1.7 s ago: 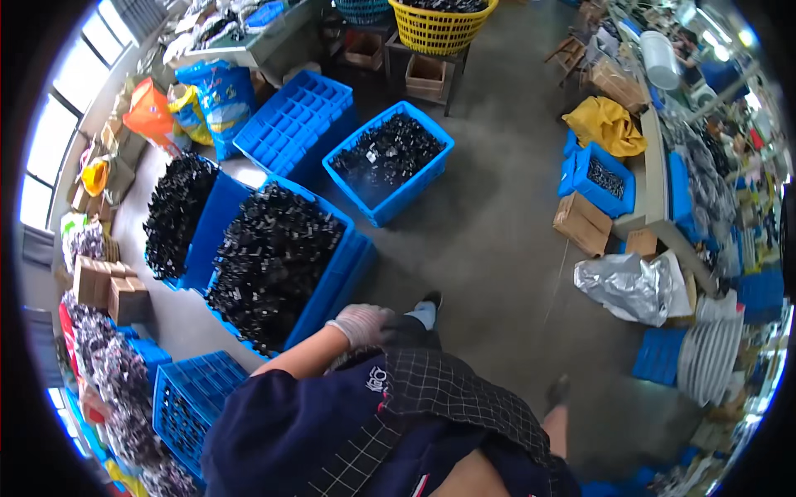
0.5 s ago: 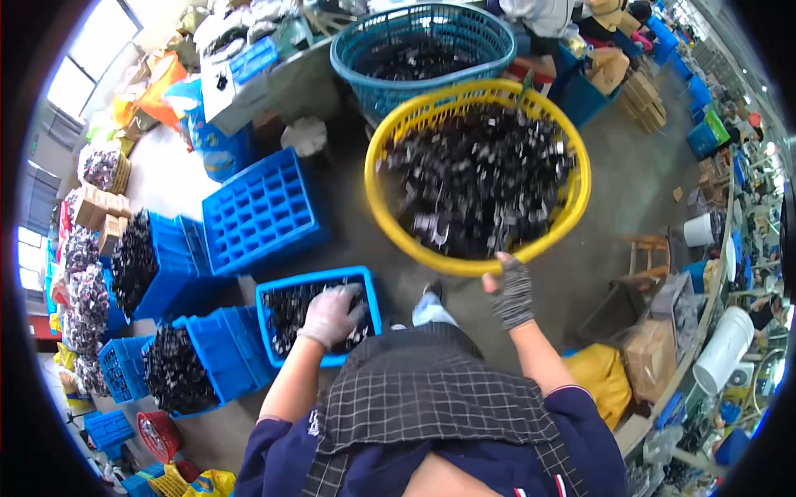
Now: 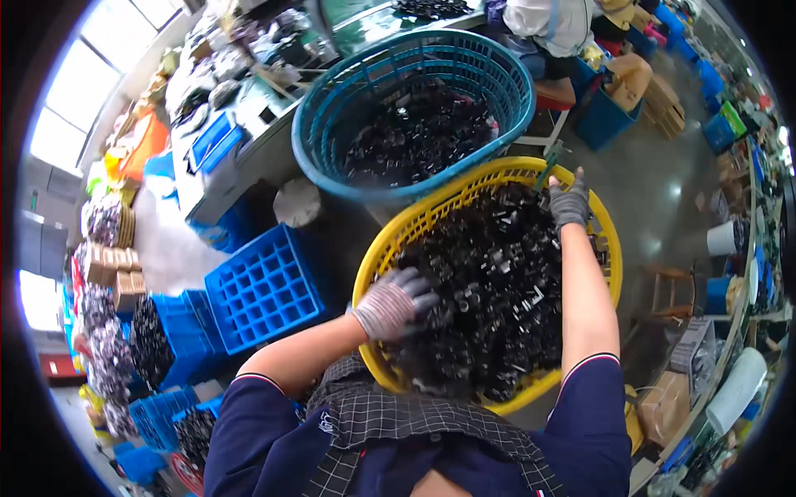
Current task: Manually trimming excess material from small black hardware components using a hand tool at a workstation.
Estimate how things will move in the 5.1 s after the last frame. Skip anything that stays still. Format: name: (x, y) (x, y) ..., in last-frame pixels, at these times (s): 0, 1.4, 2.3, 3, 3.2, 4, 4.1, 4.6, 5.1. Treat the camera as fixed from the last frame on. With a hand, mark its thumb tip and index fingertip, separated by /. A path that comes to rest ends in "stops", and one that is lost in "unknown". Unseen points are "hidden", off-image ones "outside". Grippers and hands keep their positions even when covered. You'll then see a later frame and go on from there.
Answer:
green-handled trimming knife: (551, 163) (295, 343) (370, 431) (415, 456) (399, 396) (428, 302) (436, 310) (446, 283) (434, 272)
small black plastic part: hidden hidden hidden hidden (452, 303) (461, 131) hidden hidden hidden
small black plastic part: hidden hidden hidden hidden hidden hidden hidden (527, 227) (483, 238)
left hand: (415, 323)/(430, 299) (359, 246)/(382, 255) (310, 333)/(321, 336) (425, 315)/(447, 296) (444, 306)/(458, 294) (462, 154)/(479, 145) (465, 163)/(487, 154) (514, 220)/(525, 220) (480, 226)/(490, 228)
right hand: (549, 180)/(572, 169) (284, 345)/(290, 344) (335, 424)/(361, 419) (394, 419)/(424, 430) (375, 383)/(398, 381) (388, 318)/(409, 326) (392, 320)/(415, 329) (405, 300)/(422, 310) (405, 280)/(421, 302)

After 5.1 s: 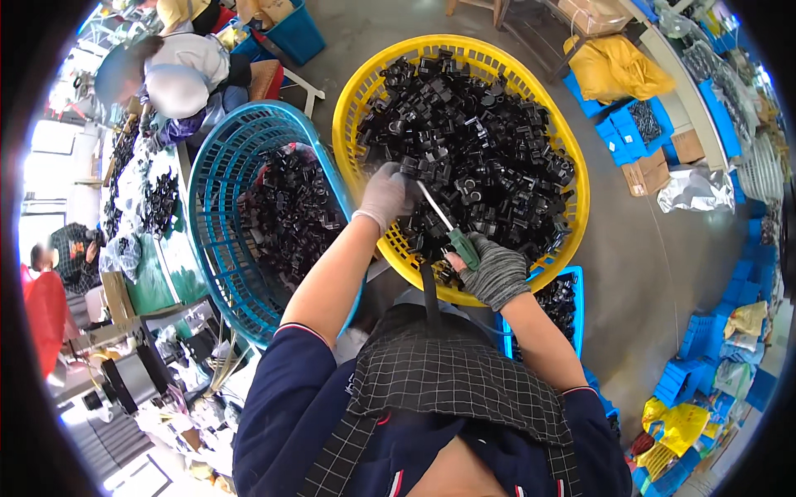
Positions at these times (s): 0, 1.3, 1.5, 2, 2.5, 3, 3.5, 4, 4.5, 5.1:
green-handled trimming knife: (451, 230) (436, 192) (422, 196) (456, 211) (439, 153) (433, 197) (462, 192) (449, 216) (457, 241) (443, 229)
small black plastic part: hidden (406, 141) (363, 156) hidden hidden hidden hidden hidden hidden hidden
small black plastic part: hidden hidden hidden hidden hidden hidden (381, 111) (400, 161) (398, 186) hidden
left hand: (399, 173)/(403, 163) (393, 137)/(388, 127) (352, 158)/(349, 145) (372, 98)/(362, 96) (387, 117)/(378, 105) (337, 159)/(325, 137) (383, 99)/(379, 99) (390, 162)/(403, 169) (389, 167)/(422, 169) (305, 206)/(309, 205)
right hand: (449, 255)/(470, 241) (441, 213)/(459, 204) (426, 220)/(444, 210) (451, 235)/(465, 219) (434, 179)/(452, 171) (429, 226)/(448, 216) (455, 218)/(475, 205) (450, 246)/(469, 229) (457, 273)/(471, 250) (446, 259)/(459, 243)

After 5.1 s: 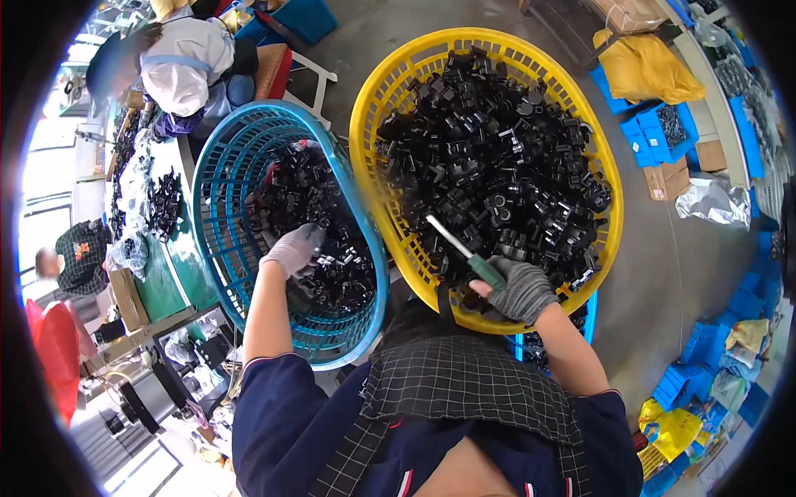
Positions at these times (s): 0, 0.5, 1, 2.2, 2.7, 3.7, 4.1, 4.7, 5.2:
green-handled trimming knife: (470, 256) (515, 245) (499, 283) (519, 280) (429, 294) (504, 256) (498, 263) (518, 274) (512, 275)
small black plastic part: hidden (403, 137) (459, 223) hidden hidden hidden hidden hidden hidden
small black plastic part: hidden hidden hidden (510, 225) (376, 242) hidden hidden hidden hidden
left hand: (320, 222)/(324, 217) (395, 146)/(406, 134) (453, 222)/(458, 197) (499, 215)/(505, 200) (373, 248)/(367, 231) (418, 107)/(418, 101) (403, 129)/(394, 114) (394, 156)/(398, 140) (458, 202)/(461, 189)
right hand: (472, 291)/(486, 269) (502, 274)/(517, 257) (493, 316)/(513, 292) (514, 308)/(532, 300) (438, 325)/(459, 296) (496, 282)/(512, 263) (492, 293)/(513, 270) (505, 303)/(520, 279) (504, 308)/(524, 286)

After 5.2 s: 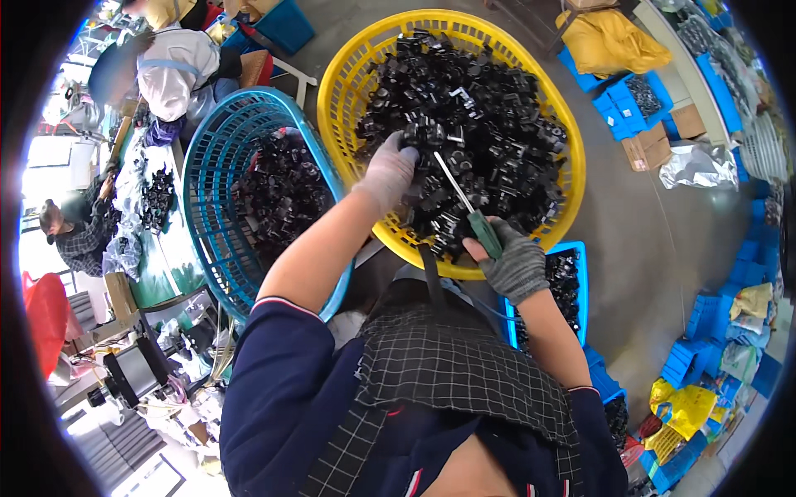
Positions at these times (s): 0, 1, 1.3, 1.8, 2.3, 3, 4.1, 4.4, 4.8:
green-handled trimming knife: (471, 211) (466, 211) (467, 206) (475, 215) (473, 209) (419, 236) (475, 251) (417, 261) (434, 235)
small black plastic part: hidden hidden hidden (426, 125) (424, 120) (298, 191) hidden hidden hidden
small black plastic part: hidden hidden hidden hidden hidden hidden (453, 195) (396, 219) hidden
left hand: (413, 150)/(416, 142) (416, 132)/(411, 104) (420, 136)/(412, 105) (433, 124)/(418, 110) (420, 91)/(433, 102) (311, 189)/(311, 178) (434, 192)/(442, 173) (379, 216)/(384, 198) (349, 173)/(349, 149)
right hand: (467, 244)/(487, 223) (459, 238)/(481, 221) (457, 231)/(484, 220) (462, 243)/(487, 226) (462, 242)/(482, 225) (423, 271)/(443, 246) (470, 281)/(495, 265) (422, 290)/(446, 267) (431, 264)/(454, 243)

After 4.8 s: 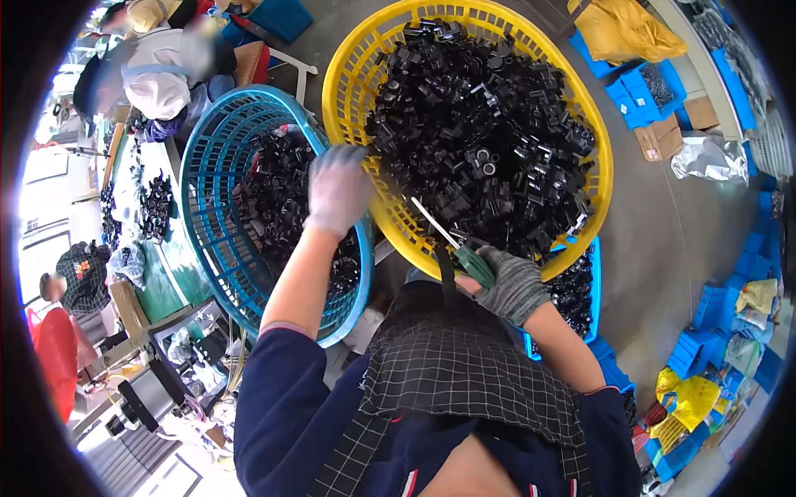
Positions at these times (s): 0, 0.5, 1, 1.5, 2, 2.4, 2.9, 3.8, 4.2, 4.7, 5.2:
green-handled trimming knife: (456, 247) (448, 214) (405, 266) (502, 254) (535, 253) (496, 237) (444, 249) (480, 187) (390, 248) (475, 211) (474, 182)
small black plastic part: hidden (397, 135) (307, 210) hidden hidden hidden hidden hidden hidden hidden hidden
small black plastic part: hidden hidden hidden hidden hidden (464, 173) (313, 212) hidden hidden hidden hidden
small black plastic part: hidden hidden hidden hidden hidden hidden hidden (433, 125) (327, 199) hidden hidden
small black plastic part: hidden hidden hidden hidden hidden hidden hidden hidden hidden (431, 60) (423, 119)
left hand: (357, 177)/(356, 151) (391, 132)/(387, 112) (310, 212)/(295, 193) (478, 165)/(455, 158) (484, 161)/(471, 153) (440, 177)/(451, 148) (319, 215)/(312, 195) (417, 143)/(407, 124) (321, 218)/(322, 196) (440, 66)/(421, 67) (424, 141)/(423, 119)
right hand: (455, 280)/(477, 253) (451, 250)/(474, 232) (420, 300)/(445, 271) (496, 286)/(514, 271) (521, 280)/(540, 271) (493, 272)/(518, 256) (451, 287)/(475, 261) (471, 225)/(496, 212) (406, 278)/(432, 250) (469, 243)/(487, 226) (475, 219)/(496, 203)

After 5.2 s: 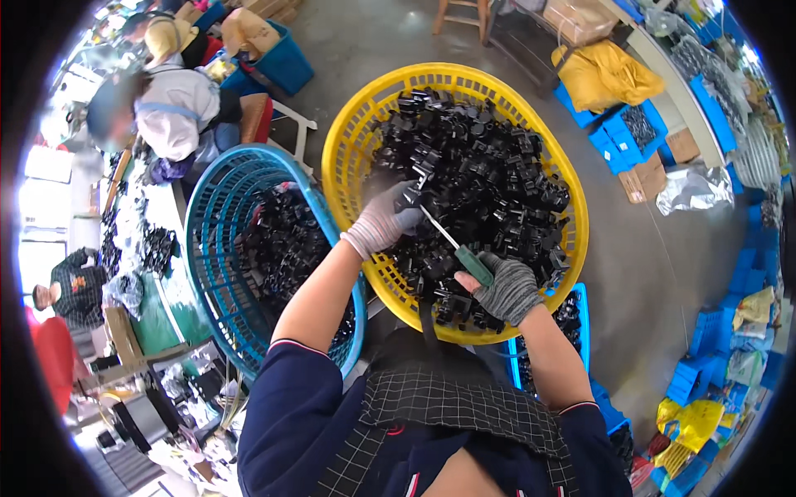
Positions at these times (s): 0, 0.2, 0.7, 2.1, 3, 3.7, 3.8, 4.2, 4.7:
green-handled trimming knife: (458, 247) (421, 284) (435, 261) (422, 248) (397, 254) (471, 221) (471, 212) (409, 253) (443, 240)
small black plastic part: (414, 190) (368, 216) hidden hidden hidden hidden hidden hidden hidden
small black plastic part: hidden hidden hidden hidden hidden (428, 153) (432, 161) (372, 211) hidden
left hand: (414, 211)/(414, 189) (367, 238)/(370, 215) (385, 148)/(370, 143) (351, 187)/(337, 168) (342, 239)/(343, 233) (424, 161)/(419, 145) (421, 172)/(422, 151) (357, 221)/(354, 194) (364, 182)/(358, 161)
right hand: (457, 280)/(478, 265) (430, 317)/(450, 293) (438, 290)/(459, 271) (420, 279)/(444, 268) (407, 283)/(431, 262) (461, 249)/(483, 243) (463, 239)/(485, 233) (418, 283)/(439, 263) (442, 274)/(450, 253)

